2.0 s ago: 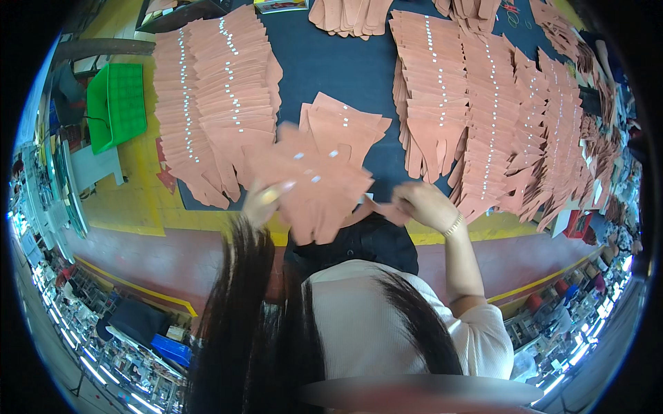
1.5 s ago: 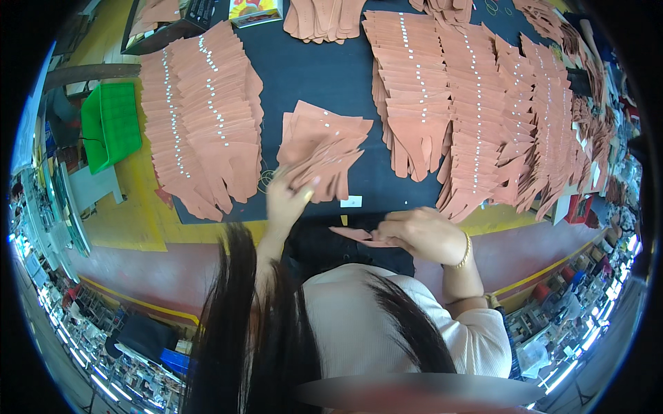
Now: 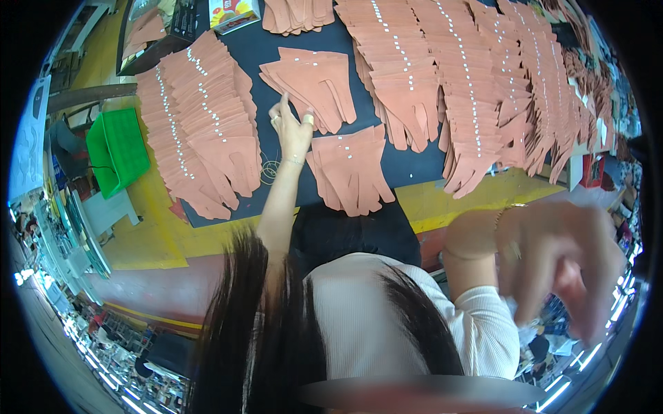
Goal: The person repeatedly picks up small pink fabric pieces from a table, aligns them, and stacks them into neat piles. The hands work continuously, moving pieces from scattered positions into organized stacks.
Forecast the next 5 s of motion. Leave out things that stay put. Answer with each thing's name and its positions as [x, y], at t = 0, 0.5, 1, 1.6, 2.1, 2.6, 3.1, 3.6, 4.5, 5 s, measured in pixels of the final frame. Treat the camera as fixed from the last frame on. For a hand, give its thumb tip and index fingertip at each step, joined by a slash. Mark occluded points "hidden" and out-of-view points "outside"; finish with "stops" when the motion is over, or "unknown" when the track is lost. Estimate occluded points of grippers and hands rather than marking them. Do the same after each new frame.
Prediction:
left hand: [311, 112]/[284, 93] [312, 125]/[299, 109] [333, 155]/[323, 140] [338, 174]/[330, 162] [335, 173]/[324, 155] [345, 176]/[335, 163] [353, 185]/[343, 168] [350, 183]/[334, 169] [339, 168]/[328, 155] [349, 179]/[343, 161]
right hand: [582, 305]/[570, 318] [572, 370]/[555, 380] [546, 375]/[531, 375] [398, 149]/[390, 147] [360, 148]/[357, 145] [333, 76]/[327, 60] [361, 118]/[359, 108] [379, 167]/[389, 152] [379, 158]/[386, 154] [378, 173]/[377, 162]

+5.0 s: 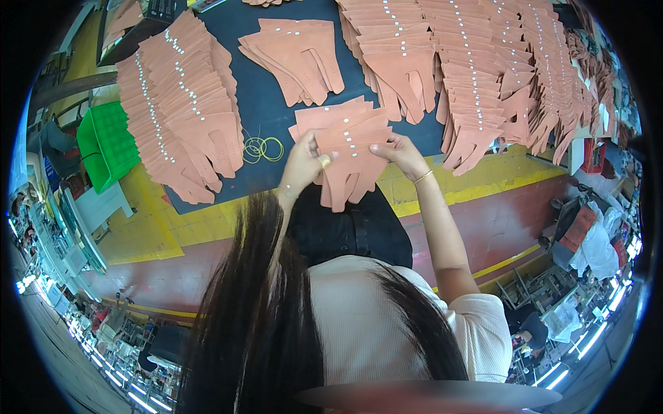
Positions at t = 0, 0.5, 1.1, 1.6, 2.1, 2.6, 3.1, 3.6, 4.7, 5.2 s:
fanned bunch of pink fabric pieces: [348, 155] [337, 154] [352, 157] [351, 157] [353, 162] [410, 143] [412, 141] [414, 149] stops
pink fabric cutout: hidden hidden hidden hidden hidden [321, 132] [296, 130] [301, 108] [287, 71] [293, 70]
left hand: [339, 154]/[332, 135] [306, 131]/[297, 125] [346, 169]/[341, 147] [329, 162]/[316, 151] [318, 142]/[305, 125] [322, 142]/[315, 132] [290, 115]/[290, 109] [294, 86]/[292, 86] [269, 57]/[266, 57] [269, 53]/[264, 54]
right hand: [371, 147]/[370, 136] [356, 142]/[360, 138] [371, 153]/[370, 142] [367, 150]/[377, 137] [366, 156]/[371, 144] [424, 134]/[427, 124] [426, 134]/[451, 121] [307, 32]/[300, 22] [281, 27]/[280, 24] [281, 20]/[281, 17]

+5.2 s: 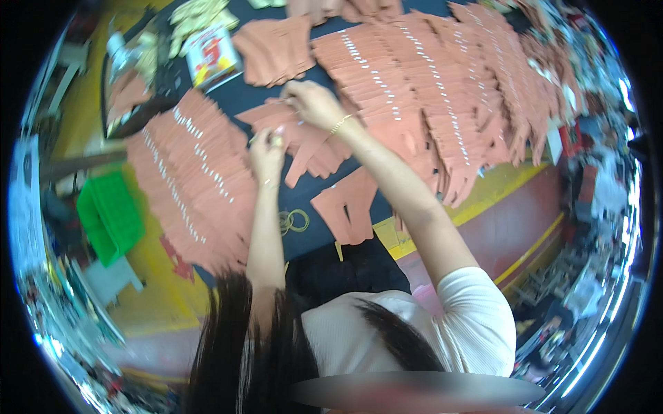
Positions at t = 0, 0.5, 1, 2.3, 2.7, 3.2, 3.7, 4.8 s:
fanned bunch of pink fabric pieces: [420, 199] [420, 199] [420, 199] [420, 199] [420, 199] [420, 199] [411, 200] [418, 221]
pink fabric cutout: [302, 145] [307, 169] [375, 196] [401, 158] [390, 143] [404, 141] stops
left hand: [279, 131]/[273, 132] [271, 152]/[270, 158] [344, 178]/[344, 188] [389, 157]/[387, 148] [379, 138]/[370, 140] [369, 141]/[349, 144] [296, 206]/[294, 201] [282, 141]/[283, 141]
right hand: [289, 101]/[289, 97] [353, 162]/[353, 150] [398, 188]/[408, 181] [428, 154]/[421, 147] [410, 134]/[415, 130] [450, 157]/[455, 151] [415, 199]/[434, 187] [437, 211]/[439, 203]

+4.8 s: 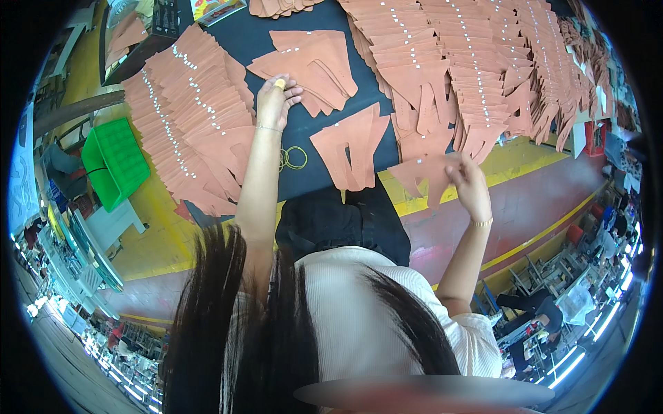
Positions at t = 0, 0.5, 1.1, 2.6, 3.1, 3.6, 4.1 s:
fanned bunch of pink fabric pieces: [425, 174] [431, 148] [431, 148] [431, 148] [431, 148] [431, 148] [417, 155]
pink fabric cutout: [346, 141] [346, 139] [303, 74] [419, 113] [415, 90] [420, 93] [421, 88]
left hand: [285, 75]/[287, 76] [275, 73]/[279, 73] [253, 74]/[279, 77] [392, 108]/[385, 103] [392, 89]/[386, 89] [395, 90]/[384, 93] [301, 131]/[296, 126]
right hand: [448, 170]/[452, 162] [361, 136]/[378, 123] [329, 67]/[336, 70] [436, 116]/[433, 103] [434, 87]/[441, 85] [437, 84]/[451, 81] [425, 157]/[444, 153]

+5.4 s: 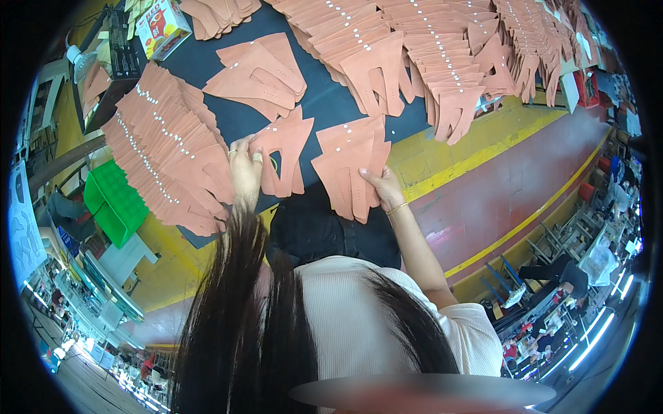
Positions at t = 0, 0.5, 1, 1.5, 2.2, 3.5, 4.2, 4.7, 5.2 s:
fanned bunch of pink fabric pieces: [350, 166] [346, 157] [347, 156] [340, 155] [347, 153] [349, 151] [342, 143] [342, 149] [344, 156]
pink fabric cutout: hidden hidden hidden hidden hidden hidden [338, 127] [296, 102] [267, 100]
left hand: [259, 149]/[253, 136] [263, 156]/[261, 149] [259, 156]/[248, 145] [256, 150]/[252, 148] [263, 152]/[256, 140] [330, 139]/[324, 135] [321, 131]/[320, 136] [269, 129]/[272, 117] [229, 101]/[238, 95]
right hand: [360, 170]/[363, 160] [351, 164]/[367, 156] [356, 164]/[380, 155] [351, 163]/[366, 150] [355, 161]/[375, 149] [355, 162]/[379, 147] [351, 148]/[367, 142] [358, 144]/[387, 124] [291, 92]/[291, 86]

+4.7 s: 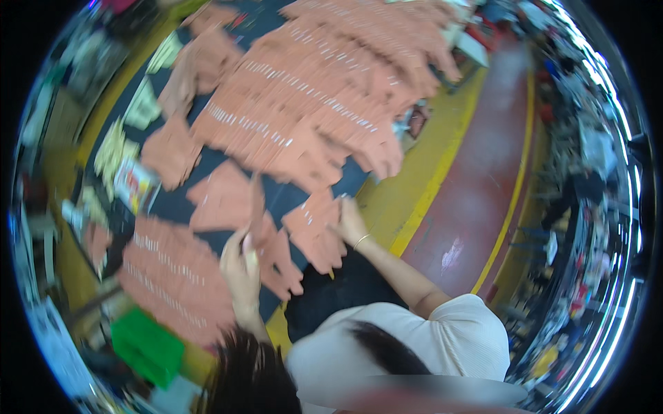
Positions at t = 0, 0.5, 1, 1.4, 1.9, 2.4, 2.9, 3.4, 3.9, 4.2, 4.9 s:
pink fabric cutout: [255, 212] [237, 220] [236, 206] [232, 210] [225, 205] [224, 208] [299, 189] [303, 158] stops
left hand: [247, 239]/[245, 229] [212, 230]/[217, 223] [224, 233]/[228, 226] [214, 232]/[227, 224] [217, 226]/[223, 224] [219, 220]/[214, 220] [281, 214]/[274, 212] [293, 173]/[289, 176] [247, 208]/[250, 205] [208, 235]/[209, 231] [206, 215]/[208, 217]
right hand: [325, 220]/[337, 192] [254, 206]/[252, 201] [252, 193]/[258, 188] [247, 195]/[249, 193] [240, 193]/[246, 191] [238, 195]/[242, 179] [315, 181]/[306, 171] [312, 147]/[321, 141] [317, 146]/[322, 127] [333, 188]/[334, 175] [341, 225]/[350, 210]

